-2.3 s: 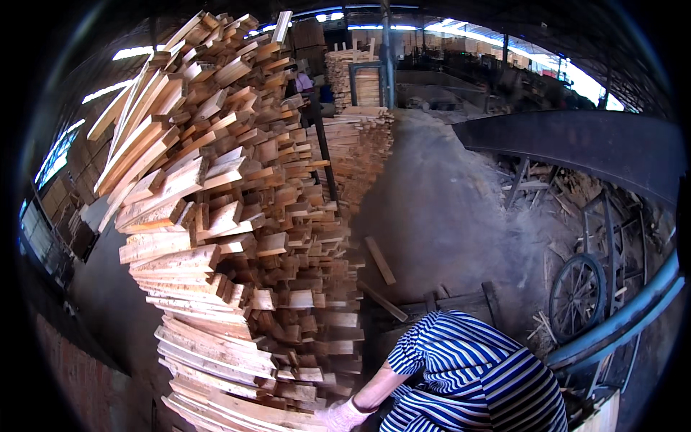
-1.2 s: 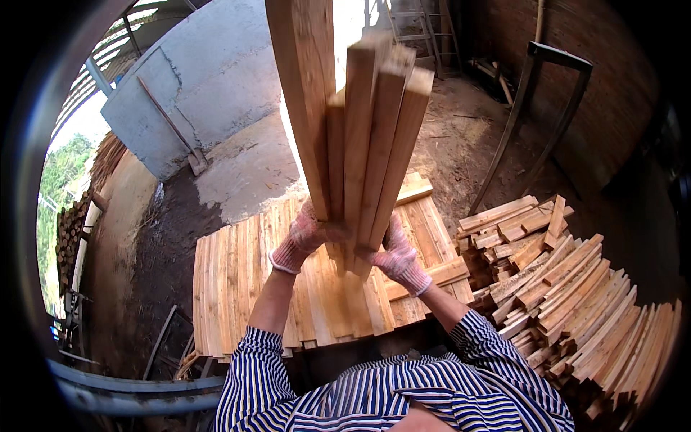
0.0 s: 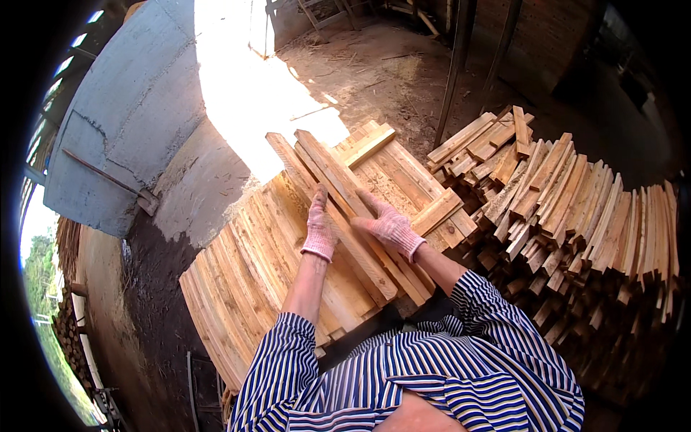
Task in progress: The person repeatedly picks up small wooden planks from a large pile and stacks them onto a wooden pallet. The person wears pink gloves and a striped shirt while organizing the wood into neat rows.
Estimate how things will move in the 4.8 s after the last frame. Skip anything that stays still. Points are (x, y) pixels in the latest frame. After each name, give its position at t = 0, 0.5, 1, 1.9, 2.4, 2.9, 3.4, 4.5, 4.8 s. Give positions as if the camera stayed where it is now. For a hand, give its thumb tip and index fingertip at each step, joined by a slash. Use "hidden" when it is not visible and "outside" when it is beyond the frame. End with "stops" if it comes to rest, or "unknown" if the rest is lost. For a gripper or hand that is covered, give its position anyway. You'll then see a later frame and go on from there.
bundle of wooden planks: (345, 216) (355, 214) (316, 190) (387, 178) hidden hidden hidden hidden hidden
bundle of wooden planks: hidden (582, 181) (582, 181) (582, 187) (586, 180) (599, 181) (585, 180) (298, 120) (344, 199)
left hand: (320, 189)/(333, 186) (300, 198)/(325, 200) (297, 206)/(285, 189) (532, 212)/(524, 212) (532, 201)/(523, 205) (546, 209)/(531, 210) (556, 208)/(545, 217) (285, 164)/(298, 151) (295, 207)/(319, 186)
right hand: (353, 223)/(360, 192) (372, 200)/(374, 182) (327, 215)/(319, 185) (556, 248)/(543, 246) (542, 228)/(535, 230) (567, 226)/(552, 224) (548, 216)/(552, 226) (360, 187)/(349, 162) (351, 228)/(369, 177)

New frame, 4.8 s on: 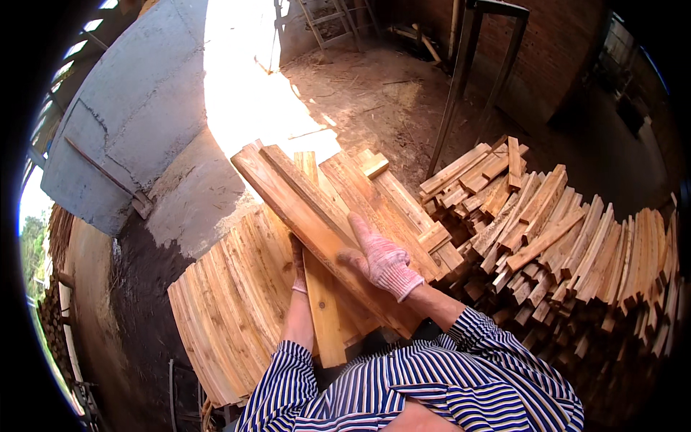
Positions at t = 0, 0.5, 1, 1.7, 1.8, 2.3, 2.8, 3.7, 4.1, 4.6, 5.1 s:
bundle of wooden planks: (333, 235) (346, 244) (361, 229) (364, 240) (362, 238) (382, 225) (382, 220) (378, 209) stops
long pale wooden plank: hidden hidden hidden hidden hidden (354, 221) (355, 224) (446, 278) (502, 228) (507, 220) (514, 238)
orange-brown wooden plank: (545, 238) (545, 238) (545, 238) (545, 238) (545, 238) (545, 238) (545, 238) (545, 238) (545, 238) (548, 238) (530, 222)
left hand: (287, 233)/(311, 214) (302, 245)/(313, 235) (334, 225)/(337, 220) (323, 213)/(346, 212) (324, 213)/(343, 213) (358, 202)/(366, 199) (338, 207)/(366, 215) (442, 211)/(437, 202) (504, 218)/(507, 232) (508, 206)/(518, 220) (521, 227)/(520, 240)
right hand: (338, 259)/(359, 209) (378, 228)/(378, 206) (386, 221)/(392, 184) (376, 253)/(386, 220) (383, 240)/(391, 216) (388, 242)/(392, 211) (407, 201)/(404, 185) (426, 283)/(434, 278) (485, 243)/(490, 237) (516, 255)/(517, 259) (495, 279)/(518, 265)

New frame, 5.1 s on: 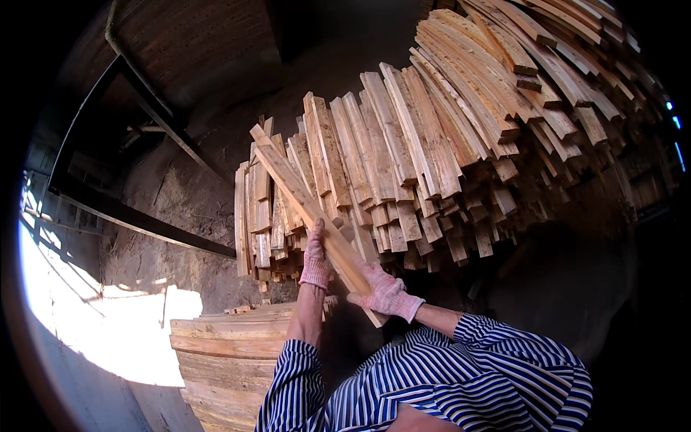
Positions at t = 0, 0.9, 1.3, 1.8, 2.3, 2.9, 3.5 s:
long pale wooden plank: (324, 240) (273, 248) (268, 255) (275, 250) (258, 267) outside outside
orange-brown wooden plank: (315, 216) (274, 236) (264, 242) (275, 238) (251, 247) outside outside
small bunch of short wooden planks: (326, 149) (336, 132) (300, 149) (315, 137) (248, 217) (104, 424) outside
left hand: (317, 221)/(335, 222) (273, 240)/(288, 238) (270, 241)/(282, 239) (273, 241)/(284, 239) (270, 271)/(268, 252) outside outside
right hand: (351, 300)/(356, 254) (350, 163)/(347, 159) (311, 182)/(310, 161) (319, 162)/(323, 159) (346, 300)/(320, 254) outside/(183, 429) outside

